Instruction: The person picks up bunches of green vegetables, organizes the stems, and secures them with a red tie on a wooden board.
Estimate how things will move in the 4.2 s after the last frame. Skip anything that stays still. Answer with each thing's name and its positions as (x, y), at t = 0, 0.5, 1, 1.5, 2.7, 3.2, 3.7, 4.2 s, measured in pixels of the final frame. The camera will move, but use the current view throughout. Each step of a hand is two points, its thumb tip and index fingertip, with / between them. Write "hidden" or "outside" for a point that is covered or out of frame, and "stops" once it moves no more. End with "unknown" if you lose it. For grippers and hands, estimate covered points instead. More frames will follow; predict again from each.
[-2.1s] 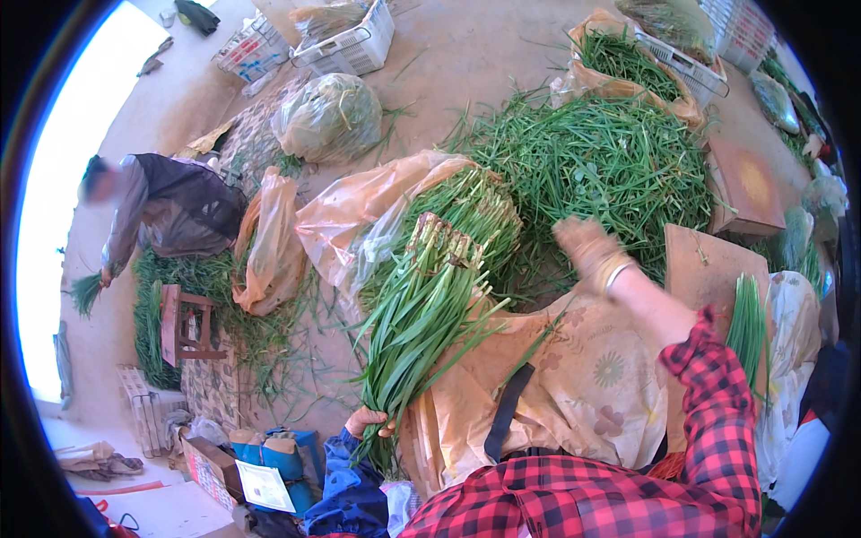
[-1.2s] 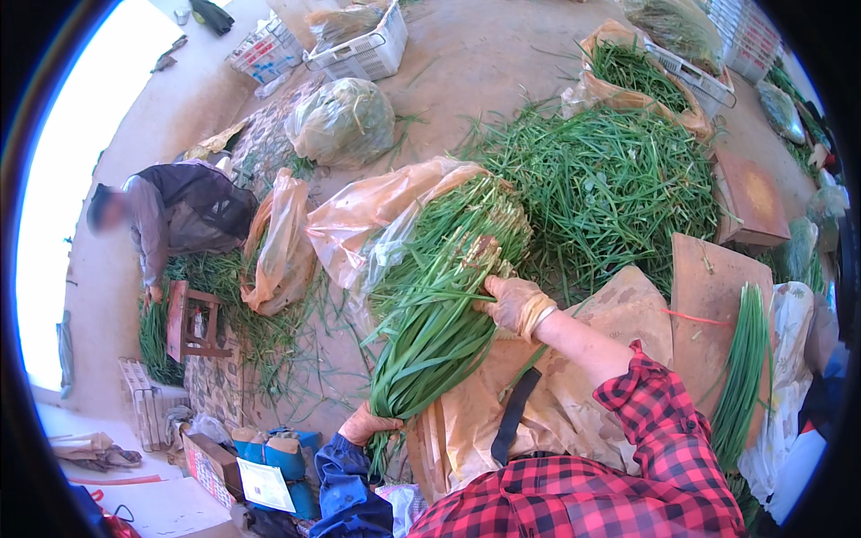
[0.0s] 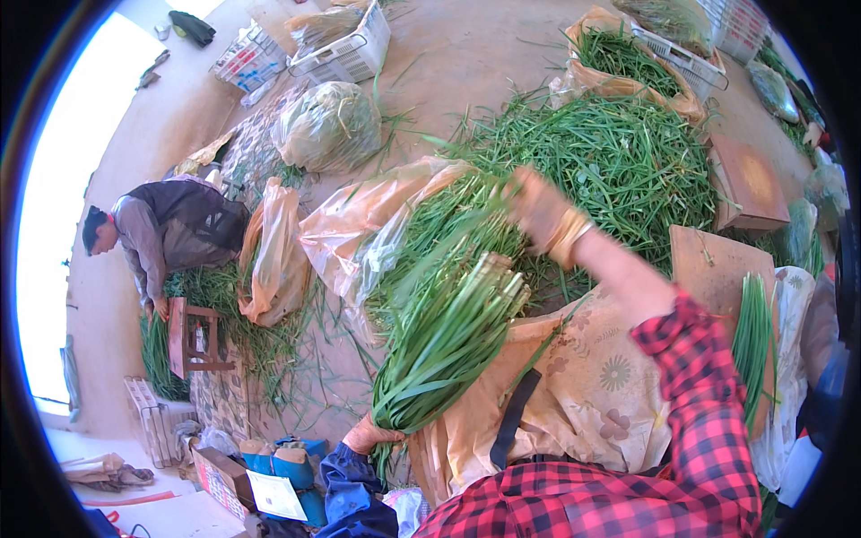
bunch of green garlic chives: (444, 343) (437, 332) (439, 338) (450, 340) (436, 369) (445, 360) (436, 359) (455, 344)
left hand: (406, 437)/(410, 417) (400, 436)/(410, 418) (405, 436)/(410, 414) (402, 438)/(405, 416) (402, 435)/(386, 382) (400, 445)/(401, 423) (405, 450)/(406, 416) (412, 440)/(412, 415)
right hand: (505, 187)/(496, 187) (513, 274)/(504, 260) (494, 266)/(498, 264) (501, 259)/(490, 269) (478, 303)/(474, 313) (544, 177)/(530, 177) (514, 326)/(492, 283) (584, 179)/(601, 159)

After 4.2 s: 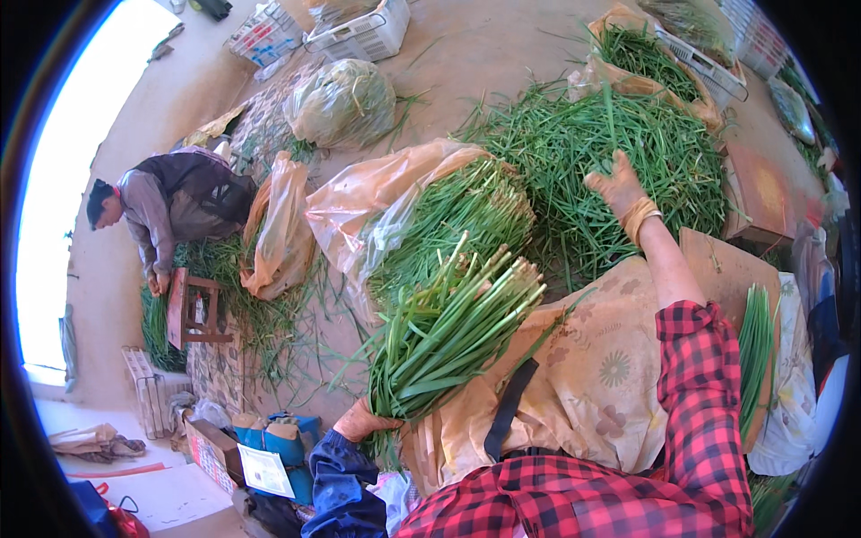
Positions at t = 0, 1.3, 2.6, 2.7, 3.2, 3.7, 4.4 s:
bunch of green garlic chives: (447, 332) (434, 340) (426, 330) (437, 284) (451, 260) (419, 195) (468, 378)
left hand: (400, 426)/(402, 401) (390, 427)/(390, 398) (360, 371)/(392, 312) (369, 319)/(416, 255) (349, 308)/(375, 268) (326, 235)/(356, 170) (387, 426)/(375, 359)
right hand: (584, 173)/(603, 154) (585, 187)/(577, 183) (447, 296)/(436, 277) (476, 255)/(472, 233) (538, 223)/(544, 216) (644, 201)/(652, 202) (485, 319)/(461, 297)

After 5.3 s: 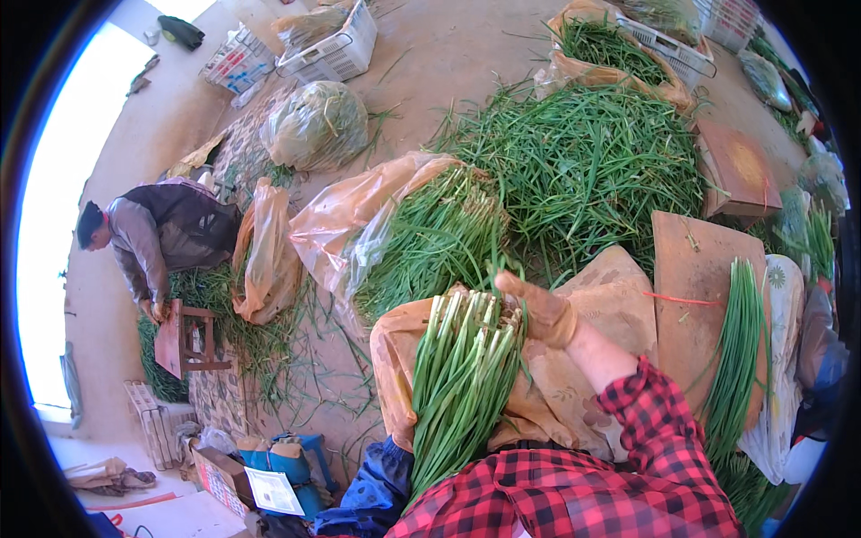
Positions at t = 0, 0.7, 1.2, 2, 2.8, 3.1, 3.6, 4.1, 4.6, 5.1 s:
right hand: (503, 271)/(468, 286) (637, 148)/(622, 151) (470, 361)/(467, 346) (478, 411)/(448, 366) (527, 227)/(514, 229) (498, 336)/(482, 317) (485, 357)/(464, 319) (531, 433)/(522, 434) (605, 177)/(583, 183) (541, 312)/(495, 330)

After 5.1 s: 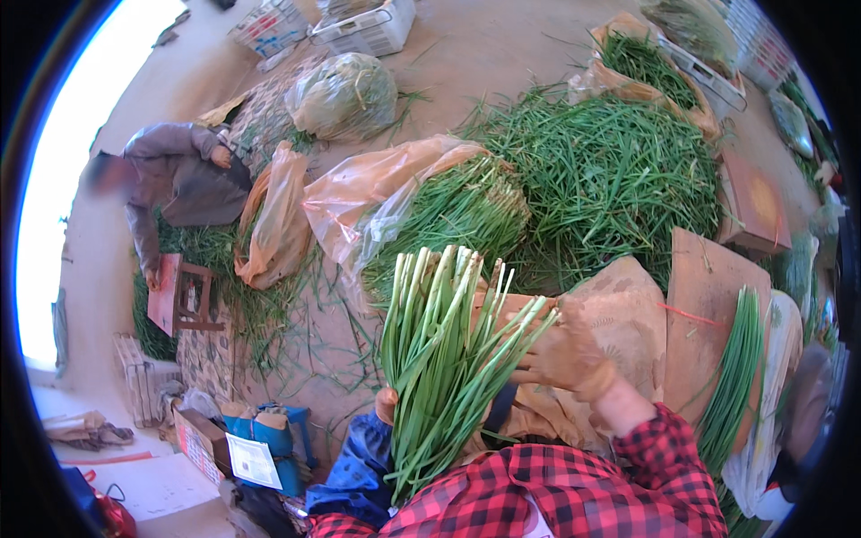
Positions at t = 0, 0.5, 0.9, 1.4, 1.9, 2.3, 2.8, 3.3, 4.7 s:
right hand: (566, 304)/(517, 317) (580, 205)/(558, 197) (484, 354)/(465, 348) (530, 267)/(512, 269) (693, 124)/(681, 114) (505, 304)/(507, 266) (494, 310)/(488, 284) (649, 134)/(659, 113) (508, 276)/(516, 258)

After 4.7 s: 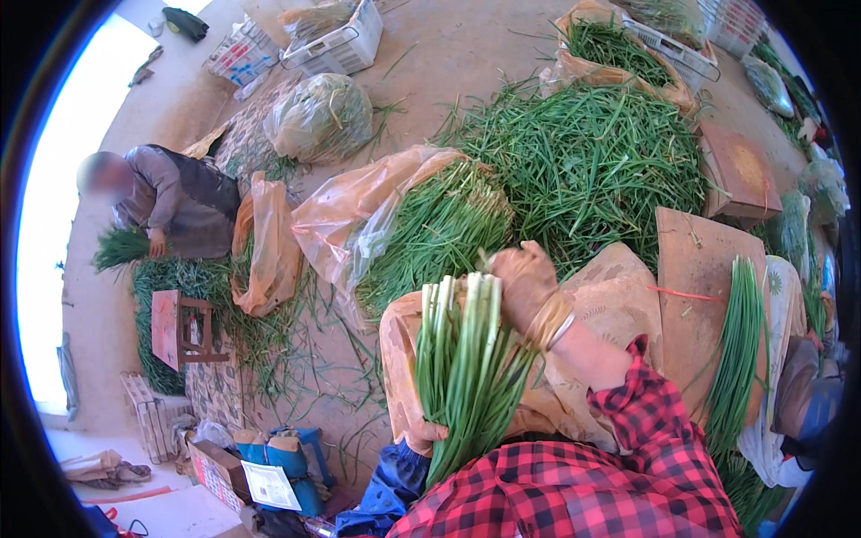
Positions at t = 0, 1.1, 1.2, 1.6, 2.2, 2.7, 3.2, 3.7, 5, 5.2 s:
bunch of green garlic chives: (467, 370) (466, 374) (469, 374) (471, 371) (474, 371) (488, 372) (484, 367) (483, 351) (588, 187) (530, 254)
left hand: (446, 440)/(460, 396) (431, 409)/(455, 379) (439, 407)/(464, 383) (435, 405)/(463, 380) (456, 407)/(476, 386) (471, 420)/(483, 396) (438, 411)/(465, 381) (465, 394)/(472, 347) (487, 288)/(511, 275) (482, 298)/(498, 299)
right hand: (492, 280)/(498, 261) (457, 328)/(462, 303) (456, 320)/(452, 301) (492, 287)/(488, 269) (469, 329)/(464, 307) (477, 282)/(471, 279) (535, 184)/(522, 161) (532, 289)/(498, 252) (548, 171)/(535, 155) (482, 371)/(453, 366)

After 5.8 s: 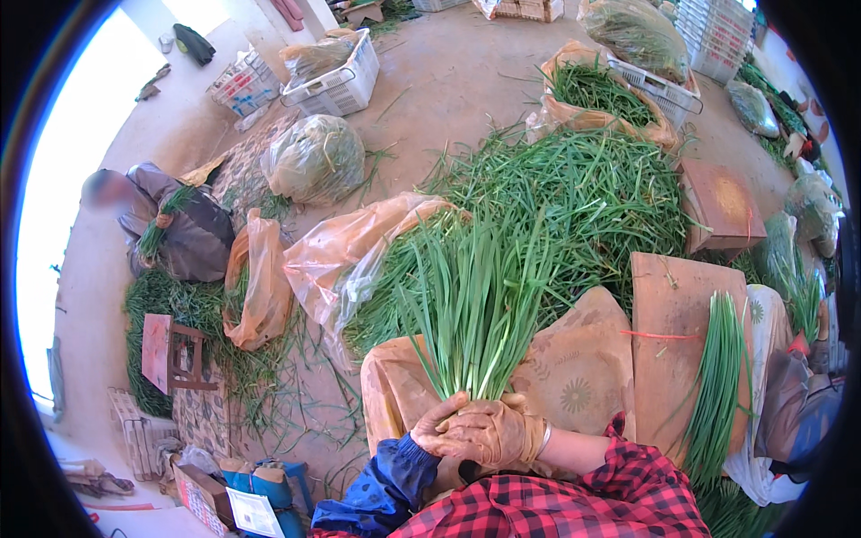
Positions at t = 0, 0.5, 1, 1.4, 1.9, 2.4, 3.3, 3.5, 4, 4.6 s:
bunch of green garlic chives: (474, 312) (452, 315) (440, 312) (417, 306) (419, 319) (416, 317) (403, 330) (404, 319) (396, 324) (426, 325)
left hand: (450, 397)/(481, 402) (468, 402)/(483, 397) (461, 400)/(472, 392) (437, 398)/(441, 383) (433, 417)/(448, 402) (428, 376)/(444, 372) (423, 409)/(425, 392) (425, 404)/(426, 383) (430, 411)/(421, 390) (433, 394)/(447, 390)
right hand: (456, 453)/(433, 437) (490, 397)/(480, 397) (495, 387)/(492, 395) (640, 197)/(616, 199) (461, 332)/(463, 334) (495, 392)/(482, 377) (557, 362)/(551, 375) (590, 302)/(585, 313) (462, 358)/(456, 367) (461, 410)/(448, 394)

